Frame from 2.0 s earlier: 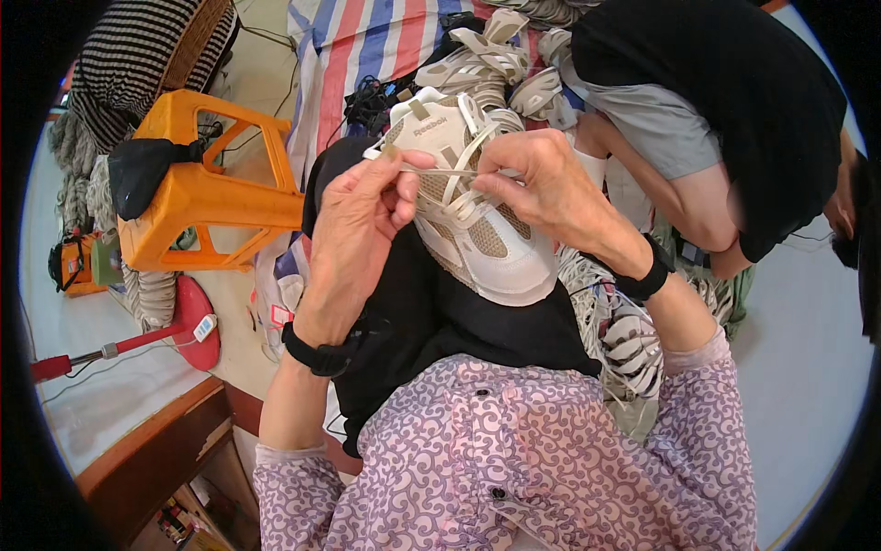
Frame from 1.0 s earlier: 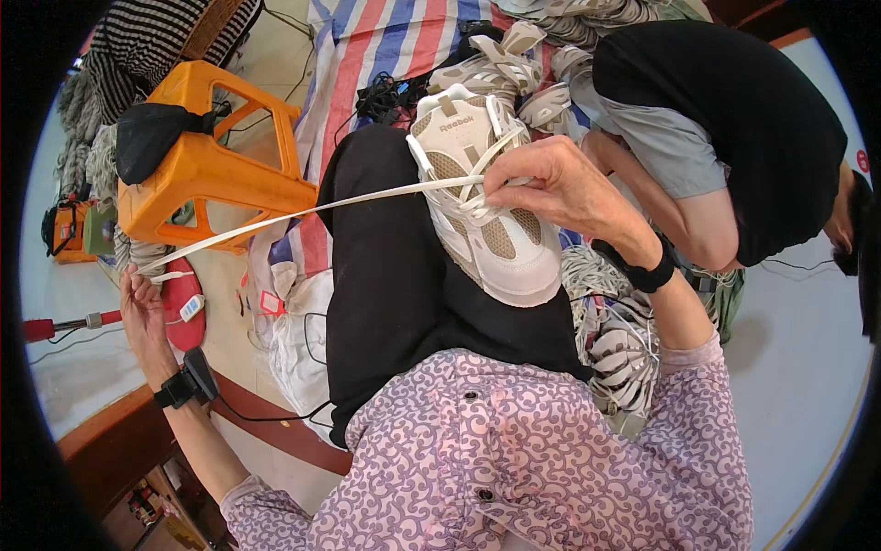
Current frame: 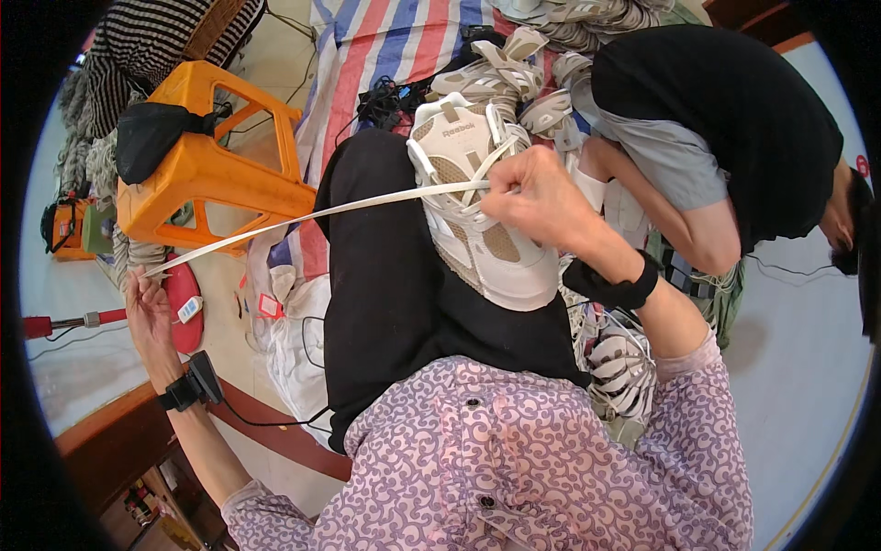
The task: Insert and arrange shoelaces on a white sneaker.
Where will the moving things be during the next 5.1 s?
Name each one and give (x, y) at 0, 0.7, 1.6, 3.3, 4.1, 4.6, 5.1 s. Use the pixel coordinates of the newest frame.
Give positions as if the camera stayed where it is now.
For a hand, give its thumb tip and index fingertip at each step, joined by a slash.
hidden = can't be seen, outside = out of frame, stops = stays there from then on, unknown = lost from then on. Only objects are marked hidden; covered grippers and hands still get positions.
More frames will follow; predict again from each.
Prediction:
white shoelace: (392, 197) (402, 203) (458, 196) (397, 176) (483, 190) (478, 198) (472, 202)
left hand: (130, 274)/(140, 265) (103, 308)/(108, 298) (391, 216)/(392, 192) (44, 314)/(42, 291) (278, 153)/(303, 155) (412, 199)/(417, 205) (424, 211)/(426, 224)
right hand: (489, 203)/(508, 207) (501, 174)/(508, 179) (513, 216)/(521, 212) (588, 132)/(555, 149) unknown

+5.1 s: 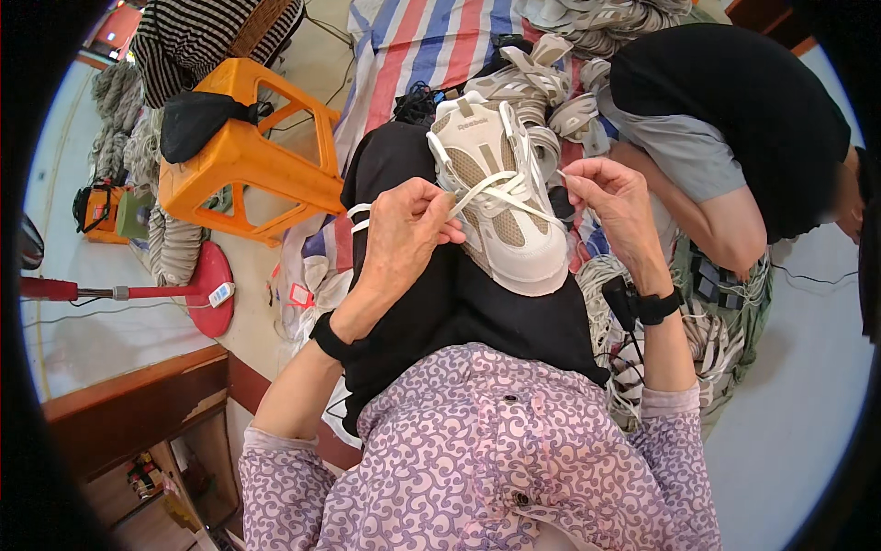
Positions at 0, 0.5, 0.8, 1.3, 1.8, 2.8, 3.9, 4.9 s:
white shoelace: (493, 189) (499, 192) (499, 191) (468, 206) (506, 185) (517, 194) (475, 194) (499, 176)
left hand: (447, 194)/(449, 208) (453, 187)/(441, 191) (451, 195)/(442, 195) (446, 196)/(452, 180) (474, 152)/(468, 156) (495, 156)/(498, 153) (191, 225)/(191, 226) (479, 201)/(473, 186)
right hand: (571, 179)/(566, 173) (533, 171)/(528, 166) (526, 161)/(523, 161) (478, 187)/(471, 187) (558, 106)/(551, 106) (553, 137)/(552, 142) (511, 168)/(514, 165) (511, 148)/(516, 149)

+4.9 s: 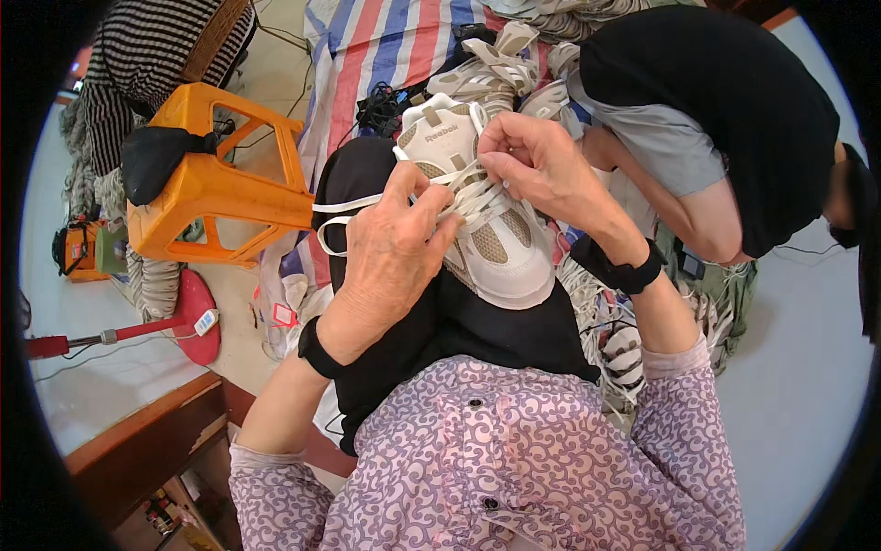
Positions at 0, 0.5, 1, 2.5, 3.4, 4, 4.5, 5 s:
white shoelace: (472, 190) (465, 186) (471, 176) (490, 177) (469, 179) (437, 187) (441, 189) (388, 191)
left hand: (452, 218)/(445, 204) (434, 230)/(428, 225) (407, 190)/(410, 172) (444, 171)/(450, 158) (66, 170)/(72, 141) (93, 357)/(92, 340) (125, 348)/(124, 337) (471, 173)/(481, 142)
right hand: (483, 157)/(488, 158) (573, 35)/(559, 30) (535, 16)/(523, 3) (753, 72)/(707, 19) unknown

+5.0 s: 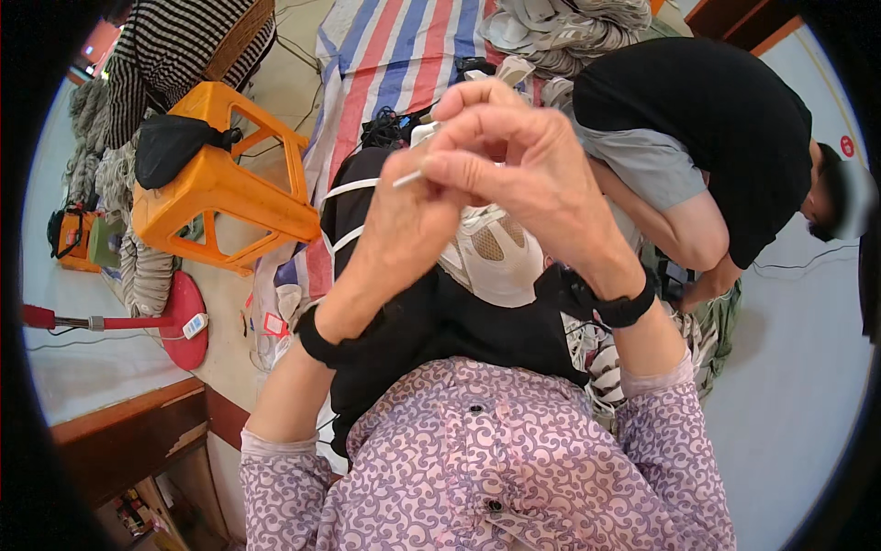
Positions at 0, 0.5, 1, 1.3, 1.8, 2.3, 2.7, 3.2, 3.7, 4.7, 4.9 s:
white shoelace: (410, 179) (394, 216) (364, 210) (469, 198) (475, 253) (466, 204) (472, 200) (469, 202) (468, 205) (445, 221) (424, 215)
white and beige sneaker: (489, 241) (471, 210) (473, 216) (473, 216) (473, 216) (473, 216) (473, 216) (473, 216) (473, 216) (476, 229) (479, 222)
left hand: (480, 171)/(488, 148) outside unknown
right hand: (446, 165)/(447, 156) (451, 202)/(442, 188) (498, 218)/(480, 201) (763, 116)/(728, 73) (836, 185)/(829, 157) (744, 192)/(732, 182) (518, 177)/(511, 181) (500, 175)/(504, 163) (495, 171)/(498, 164) (446, 201)/(443, 197) (464, 200)/(452, 191)

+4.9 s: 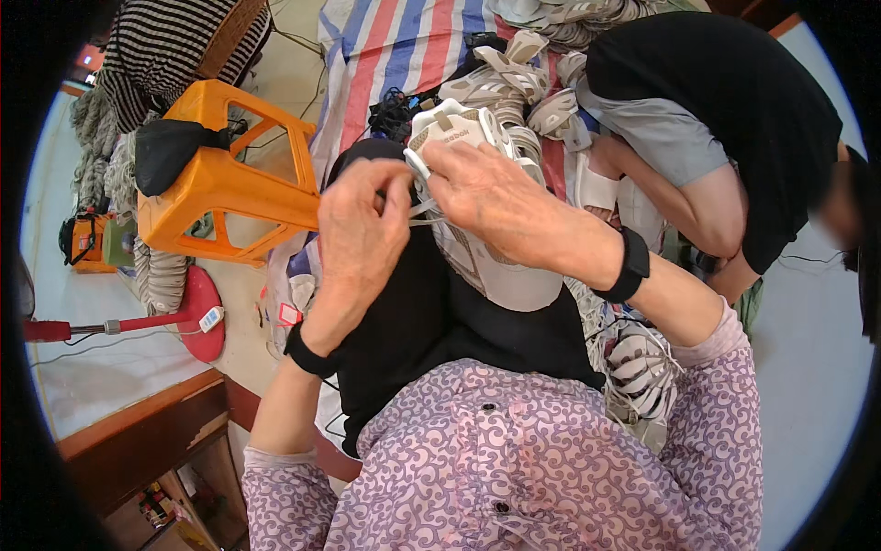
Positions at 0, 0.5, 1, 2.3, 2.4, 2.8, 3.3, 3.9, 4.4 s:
white shoelace: (427, 215) (501, 194) (489, 193) (452, 197) (455, 195) (462, 198) (462, 185) (461, 181) (460, 177)
white and beige sneaker: (487, 220) (490, 217) (489, 217) (479, 203) stops
left hand: (408, 183)/(410, 187) (474, 156)/(478, 143) (481, 165)/(484, 156) (243, 201)/(244, 202) (211, 201)/(212, 200) (113, 260)/(114, 263) (421, 224)/(422, 217) (419, 208)/(425, 216) (396, 223)/(399, 219)
right hand: (470, 196)/(456, 187) (611, 139)/(602, 145) (504, 174)/(509, 177) (510, 180)/(516, 175) (506, 171)/(513, 165) (507, 168)/(503, 156) (500, 161)/(503, 157) (490, 129)/(486, 138) (553, 53)/(537, 49)

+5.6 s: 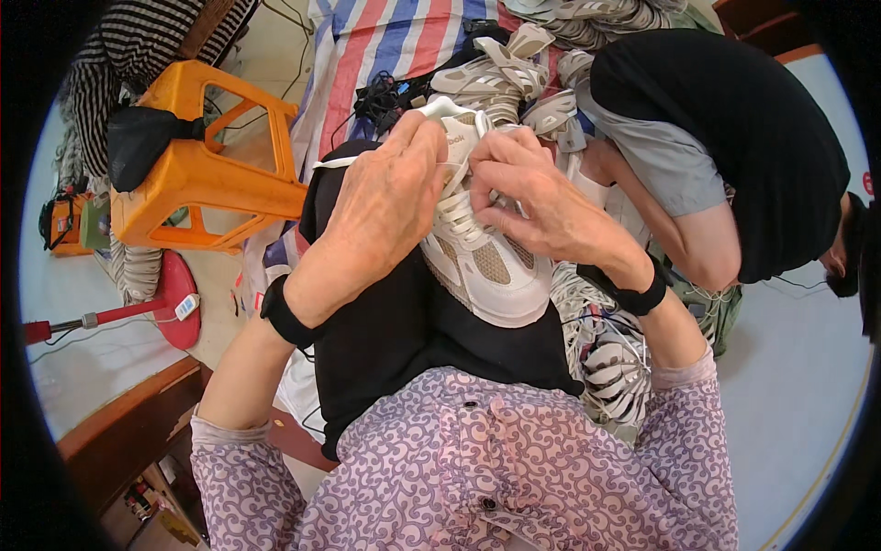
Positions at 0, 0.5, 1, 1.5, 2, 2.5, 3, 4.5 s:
white shoelace: (460, 209) (463, 192) (460, 190) (489, 194) (503, 181) (460, 212) (436, 191) (361, 215)
left hand: (441, 168)/(435, 156) (397, 191)/(382, 195) (354, 201)/(350, 216) (438, 167)/(442, 164) (464, 158)/(464, 167) (42, 221)/(48, 192) (102, 330)/(101, 313) (133, 321)/(134, 308)
right hand: (498, 204)/(493, 189) (506, 157)/(501, 146) (486, 148)/(480, 134) (745, 142)/(708, 110) (760, 290)/(760, 273) (647, 209)/(640, 200) (497, 166)/(500, 163) (454, 206)/(449, 195)

